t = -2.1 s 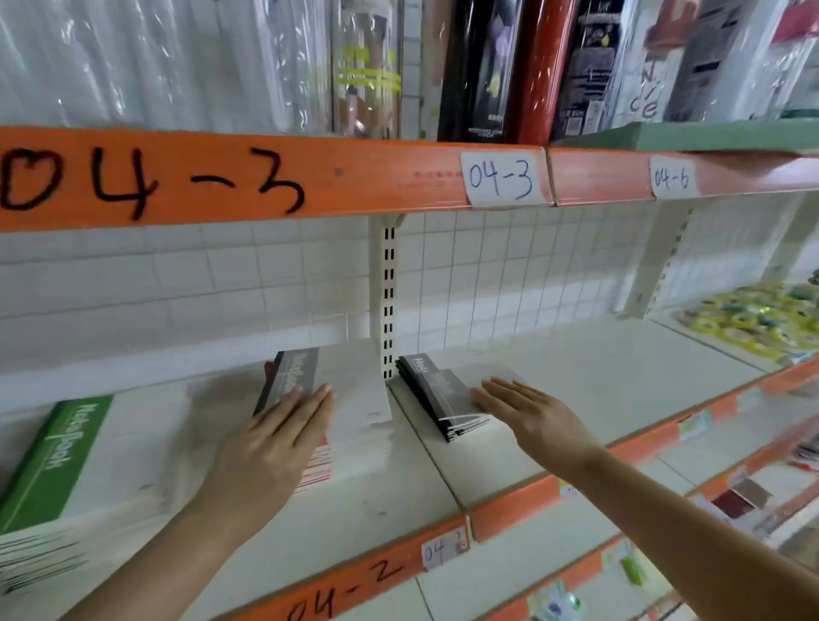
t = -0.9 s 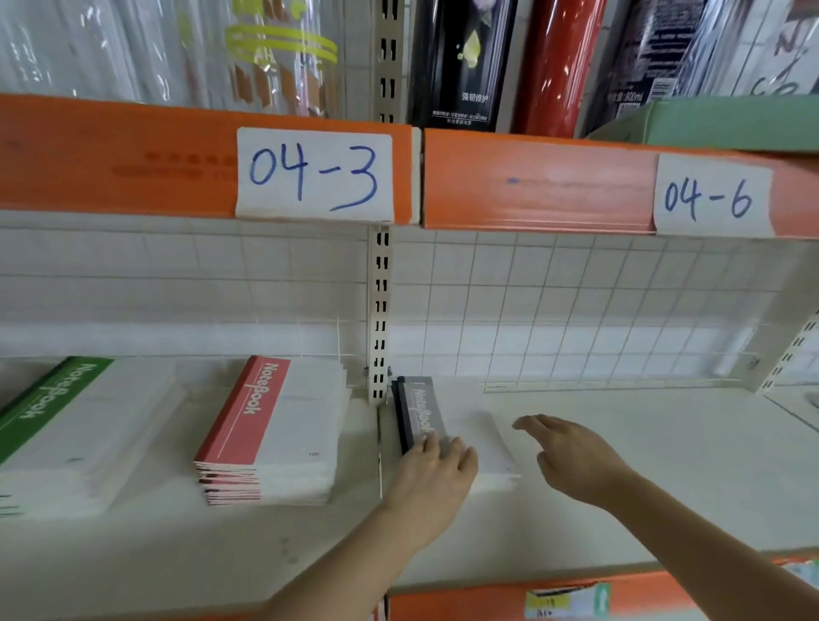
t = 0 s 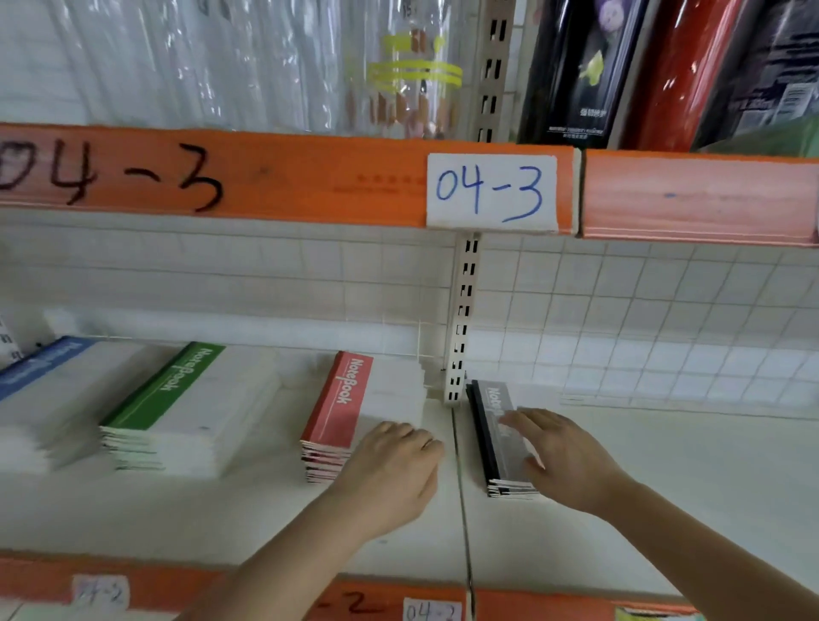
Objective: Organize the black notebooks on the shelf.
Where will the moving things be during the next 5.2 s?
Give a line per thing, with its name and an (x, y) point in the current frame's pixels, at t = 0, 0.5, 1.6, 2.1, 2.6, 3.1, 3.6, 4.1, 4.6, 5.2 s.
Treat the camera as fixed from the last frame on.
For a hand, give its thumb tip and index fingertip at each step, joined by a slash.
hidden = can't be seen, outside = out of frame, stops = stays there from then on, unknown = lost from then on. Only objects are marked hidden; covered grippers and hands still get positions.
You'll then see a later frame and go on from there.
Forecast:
black and gray notebook: (518, 410) (518, 410) (518, 410) (518, 410) (518, 410) (518, 410) (518, 410) outside outside outside
left hand: (432, 470)/(430, 471) (163, 497)/(171, 497) outside outside outside outside outside outside outside outside
right hand: (538, 471)/(505, 429) (371, 474)/(371, 430) outside outside outside outside outside outside outside outside

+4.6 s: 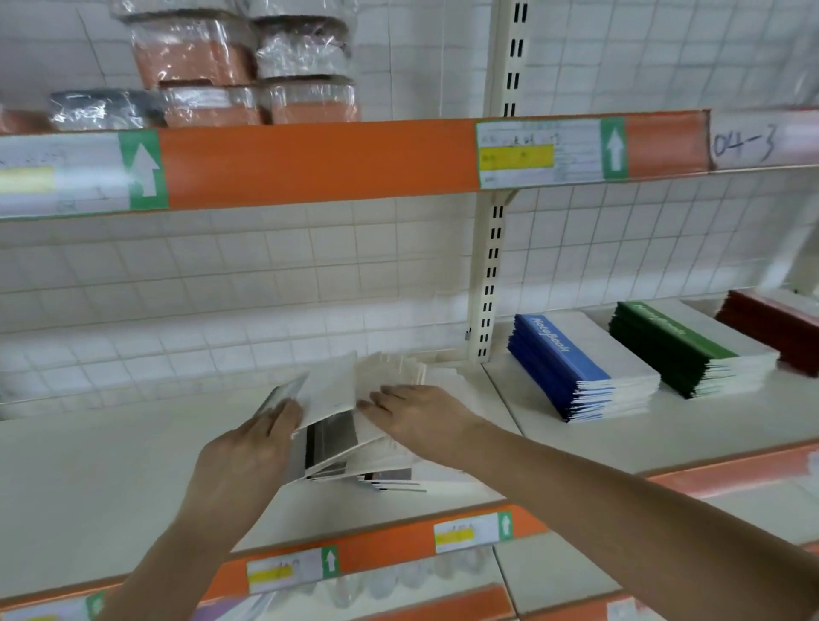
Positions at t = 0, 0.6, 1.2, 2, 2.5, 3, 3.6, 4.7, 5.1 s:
black and gray notebook: (358, 429) (612, 413) outside outside outside outside outside hidden hidden
black and gray notebook: (311, 394) (501, 383) (736, 369) outside outside outside outside outside outside
left hand: (251, 458)/(286, 408) (486, 416)/(497, 389) (747, 400)/(754, 369) outside outside outside outside outside outside
right hand: (407, 417)/(371, 398) (685, 415)/(618, 400) outside outside outside outside outside outside outside

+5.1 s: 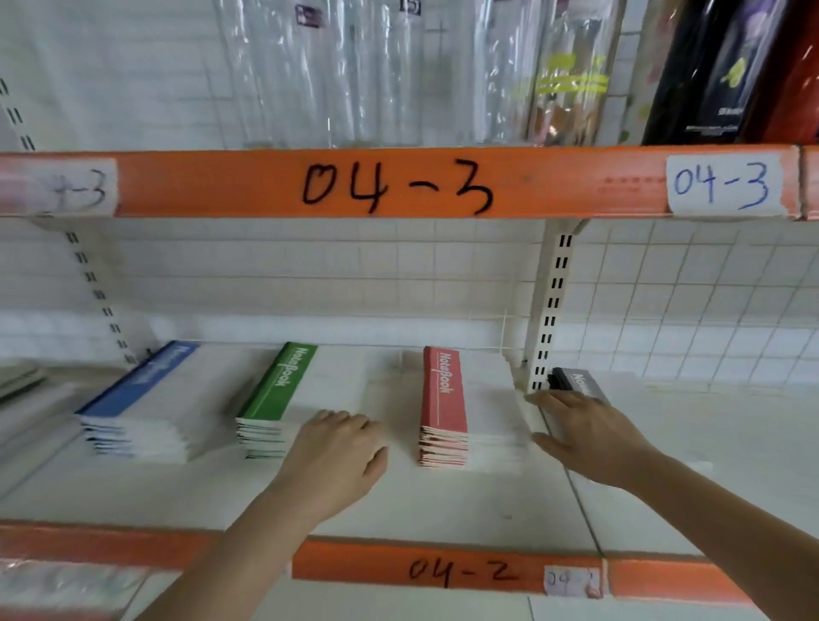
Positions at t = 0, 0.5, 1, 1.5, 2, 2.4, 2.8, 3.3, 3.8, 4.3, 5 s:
black and gray notebook: hidden hidden hidden hidden hidden hidden hidden outside outside outside (46, 427)
left hand: (382, 449)/(366, 459) (125, 494)/(122, 495) outside outside outside outside outside outside outside outside outside
right hand: (527, 425)/(520, 384) (366, 462)/(363, 419) (189, 458)/(193, 423) (50, 399)/(45, 369) outside outside outside outside outside outside (84, 465)/(76, 432)

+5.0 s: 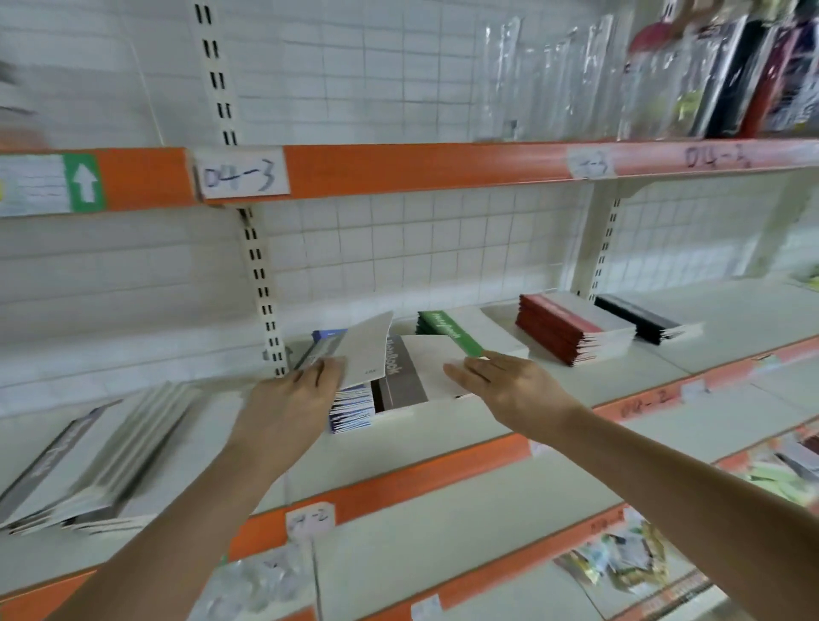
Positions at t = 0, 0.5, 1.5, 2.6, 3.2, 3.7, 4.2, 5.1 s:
black and gray notebook: (346, 355) (501, 338) (614, 286) (660, 303) (646, 311) stops
black and gray notebook: (422, 369) (568, 356) (665, 300) hidden hidden hidden hidden hidden
left hand: (299, 387)/(322, 372) (476, 357)/(492, 338) (602, 289)/(602, 283) (670, 337)/(665, 322) (679, 318)/(652, 311) (612, 308)/(602, 321) (521, 355)/(493, 363) (185, 513)/(179, 494)
right hand: (492, 375)/(452, 364) (639, 362)/(597, 353) (713, 309)/(682, 301) (713, 294)/(682, 284) (691, 302)/(665, 291) (615, 313)/(592, 295) (521, 349)/(501, 328) (274, 413)/(242, 391)

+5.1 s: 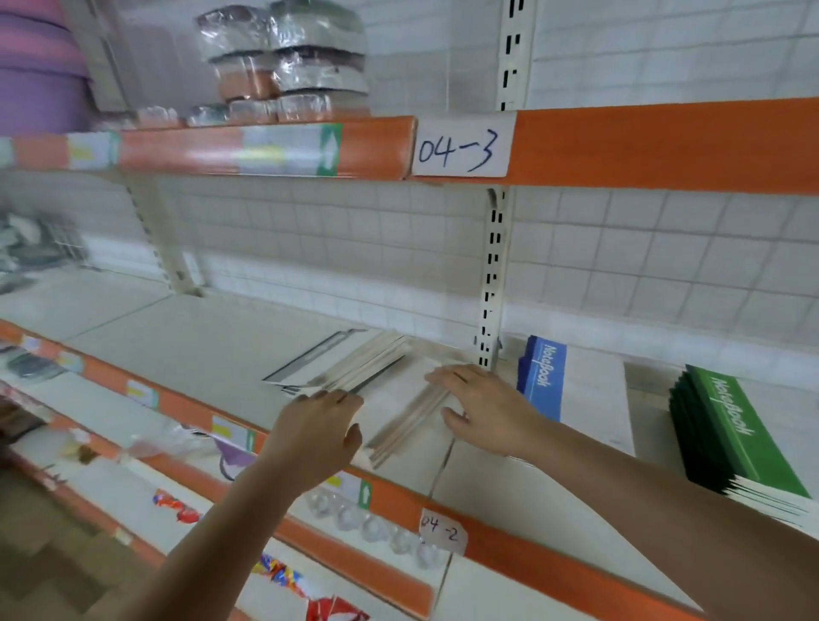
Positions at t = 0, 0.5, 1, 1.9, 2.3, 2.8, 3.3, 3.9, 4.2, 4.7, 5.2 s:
black and gray notebook: (320, 357) (320, 357) (319, 349) (271, 328) (311, 322) (447, 354) (715, 452) outside outside outside outside
black and gray notebook: hidden hidden hidden (295, 344) (327, 353) (483, 415) outside outside outside outside outside
left hand: (345, 447)/(348, 429) (281, 389)/(306, 358) (303, 373)/(304, 365) (200, 366)/(208, 346) (264, 325)/(285, 320) (397, 362)/(431, 348) (660, 461)/(705, 446) outside outside outside outside
right hand: (441, 404)/(424, 368) (378, 382)/(368, 355) (297, 386)/(326, 351) (308, 358)/(286, 328) (361, 363)/(343, 352) (536, 472)/(499, 417) outside outside outside outside outside

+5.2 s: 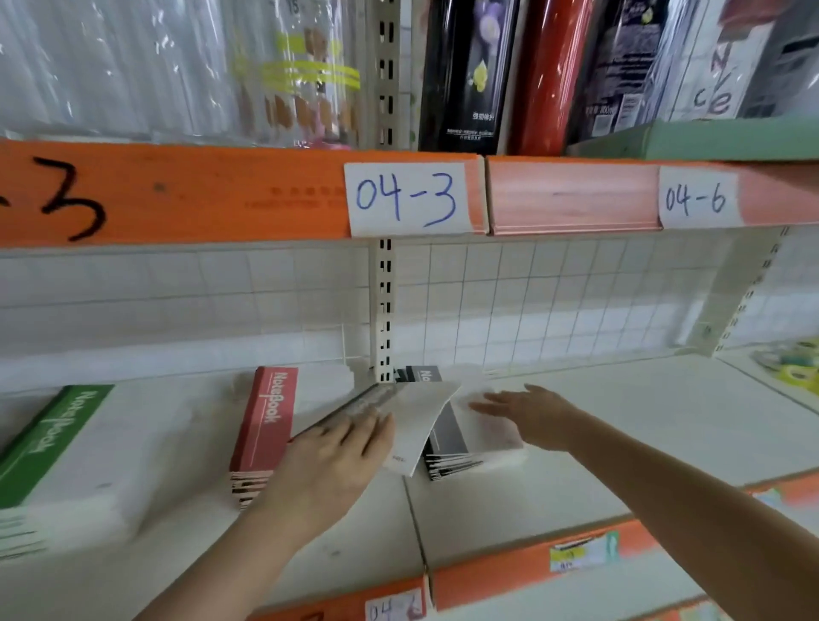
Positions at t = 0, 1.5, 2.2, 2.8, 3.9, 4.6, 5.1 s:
black and gray notebook: (390, 420) (456, 405) (456, 405) hidden hidden hidden hidden
left hand: (354, 443)/(385, 413) (380, 437)/(365, 430) outside outside outside outside outside
right hand: (518, 411)/(465, 393) (440, 411)/(415, 385) (146, 523)/(132, 466) outside outside outside outside

